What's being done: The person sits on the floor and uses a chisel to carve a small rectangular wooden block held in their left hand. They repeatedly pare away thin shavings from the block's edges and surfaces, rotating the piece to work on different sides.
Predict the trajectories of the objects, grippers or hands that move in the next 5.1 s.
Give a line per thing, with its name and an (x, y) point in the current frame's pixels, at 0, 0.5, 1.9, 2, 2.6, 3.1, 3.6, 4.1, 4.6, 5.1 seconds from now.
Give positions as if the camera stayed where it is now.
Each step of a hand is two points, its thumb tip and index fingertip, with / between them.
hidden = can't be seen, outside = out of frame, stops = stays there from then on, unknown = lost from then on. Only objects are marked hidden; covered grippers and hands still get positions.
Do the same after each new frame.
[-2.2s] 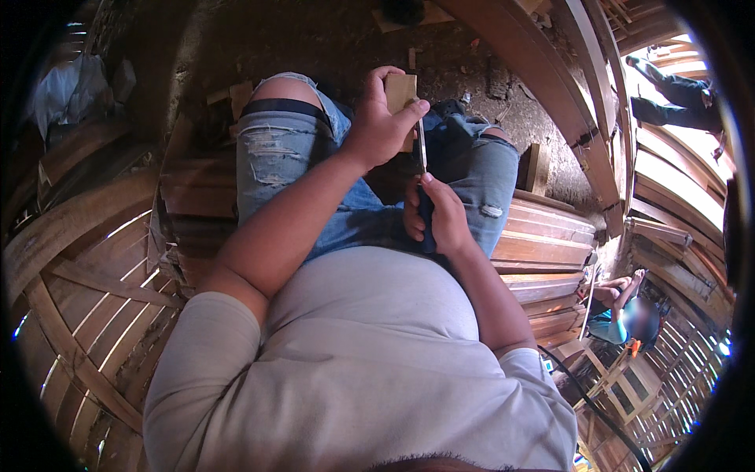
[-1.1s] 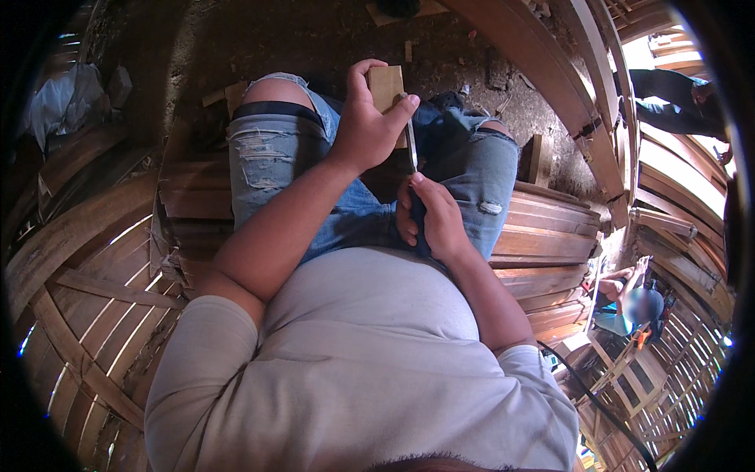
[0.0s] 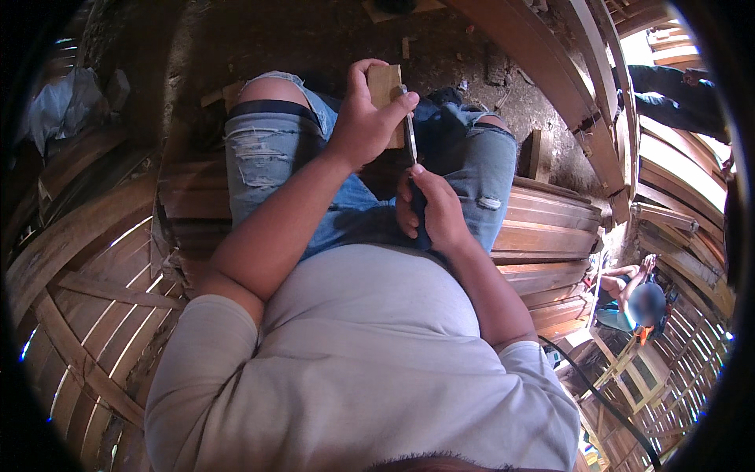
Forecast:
small rectangular wooden block: (386, 100) (390, 104) (392, 120) (394, 118) (387, 117) (391, 131) (383, 121) (373, 106) (381, 114) (383, 117)
left hand: (413, 97)/(386, 70) (415, 99)/(387, 75) (381, 74)/(415, 98) (380, 74)/(417, 102) (369, 69)/(404, 90) (370, 82)/(404, 104) (362, 73)/(400, 106) (347, 62)/(386, 83) (359, 67)/(394, 91) (362, 69)/(397, 93)
right hand: (419, 163)/(408, 197) (418, 163)/(405, 194) (434, 174)/(413, 179) (430, 175)/(409, 187) (424, 176)/(407, 193) (417, 178)/(403, 202) (429, 175)/(413, 201) (414, 178)/(407, 209) (419, 176)/(410, 207) (419, 174)/(408, 204)

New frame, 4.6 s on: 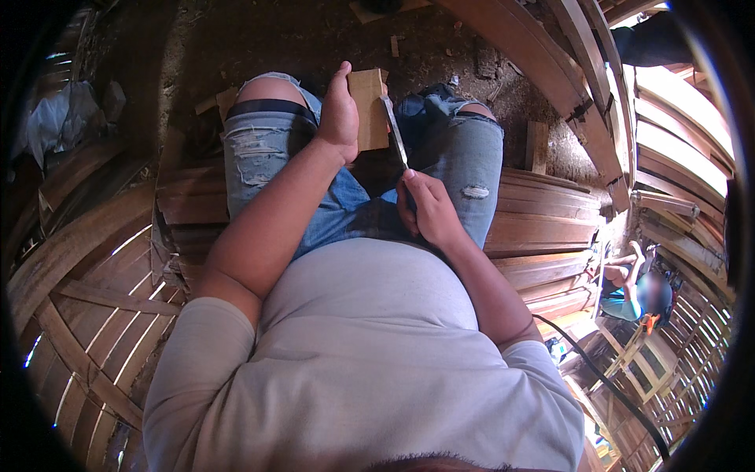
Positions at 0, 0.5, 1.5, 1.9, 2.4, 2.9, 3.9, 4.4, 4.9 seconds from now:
small rectangular wooden block: (369, 110) (372, 113) (362, 101) (353, 92) (351, 90) (366, 101) (355, 91) (350, 88) (365, 100)
left hand: (345, 65)/(381, 86) (348, 66)/(384, 89) (331, 55)/(371, 77) (325, 52)/(360, 61) (319, 51)/(360, 67) (332, 55)/(373, 75) (323, 48)/(367, 69) (320, 47)/(363, 66) (334, 57)/(374, 73)
right hand: (410, 168)/(403, 199) (410, 166)/(401, 197) (404, 170)/(402, 199) (419, 174)/(402, 182) (422, 177)/(404, 196) stops

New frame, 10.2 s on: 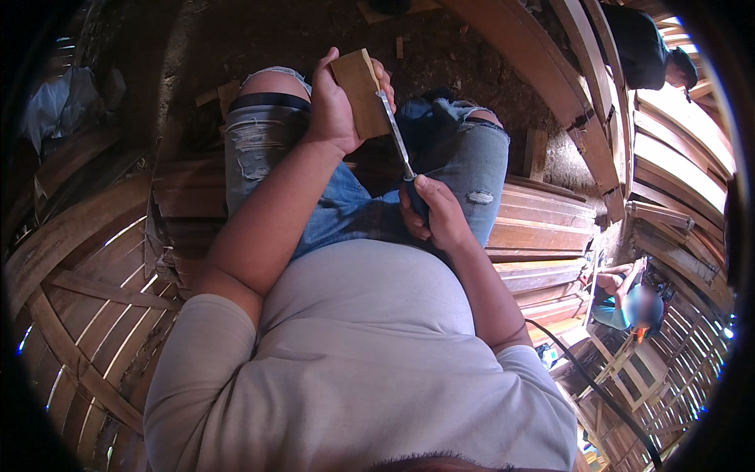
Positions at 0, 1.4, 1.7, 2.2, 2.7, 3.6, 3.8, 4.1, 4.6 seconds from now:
small rectangular wooden block: (360, 94) (357, 90) (359, 92) (360, 93) (358, 94) (364, 94) (383, 116) (325, 72) (336, 77)
chisel with blue handle: (407, 166) (405, 166) (404, 167) (401, 165) (402, 164) (404, 164) (415, 156) (444, 185) (511, 214)
left hand: (335, 49)/(376, 76) (332, 45)/(374, 74) (333, 47)/(375, 74) (334, 47)/(377, 75) (332, 49)/(373, 75) (338, 47)/(379, 76) (357, 65)/(397, 89) (295, 40)/(336, 52) (309, 45)/(347, 57)
right hand: (422, 174)/(407, 204) (418, 175)/(405, 200) (417, 175)/(405, 200) (412, 175)/(401, 200) (414, 173)/(402, 200) (416, 173)/(403, 201) (422, 168)/(407, 194) (457, 198)/(433, 221) (506, 212)/(496, 223)

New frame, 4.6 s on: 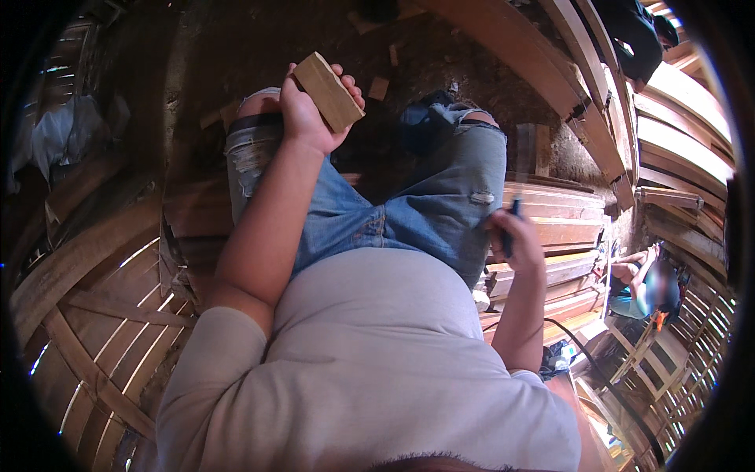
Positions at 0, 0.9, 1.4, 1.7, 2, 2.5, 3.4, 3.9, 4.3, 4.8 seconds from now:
small rectangular wooden block: (329, 92) (339, 105) (327, 93) (366, 97) (380, 102) (400, 94) (512, 154) (449, 141) (437, 140) (438, 151)
chisel with blue handle: (514, 212) (528, 178) (517, 178) (532, 196) (534, 213) (534, 237) (489, 247) (453, 240) (451, 250) (452, 259)
left hand: (300, 64)/(337, 73) (318, 63)/(353, 86) (327, 58)/(346, 73) (380, 77)/(381, 85) (396, 97)/(396, 81) (412, 103)/(414, 70) (530, 173)/(524, 104) (474, 164)/(456, 93) (470, 176)/(447, 83) (464, 173)/(455, 91)
right hand: (509, 211)/(500, 223) (509, 191)/(507, 190) (499, 191)/(498, 192) (514, 206)/(510, 211) (519, 221)/(515, 227) (528, 247)/(516, 241) (491, 273)/(464, 262) (457, 262)/(430, 264) (456, 273)/(434, 272) (456, 283)/(434, 277)

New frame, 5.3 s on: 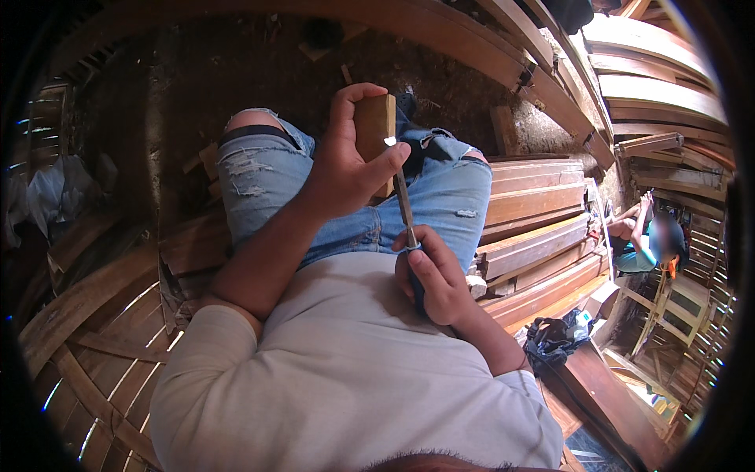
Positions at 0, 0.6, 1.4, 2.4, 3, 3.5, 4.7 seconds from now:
small rectangular wooden block: (375, 142) (381, 147) (385, 153) (383, 148) (387, 152) (394, 158) (388, 147)
chisel with blue handle: (409, 231) (411, 237) (413, 242) stops
left hand: (400, 151)/(380, 93) (411, 151)/(384, 99) (413, 157)/(392, 101) (408, 157)/(384, 95) (417, 161)/(390, 103) (420, 168)/(401, 107) (424, 162)/(390, 96)
right hand: (413, 250)/(398, 250) (412, 255)/(400, 259) (415, 261)/(401, 269) (417, 260)/(404, 271) (416, 263)/(402, 272) (416, 266)/(404, 281) (418, 262)/(407, 278)

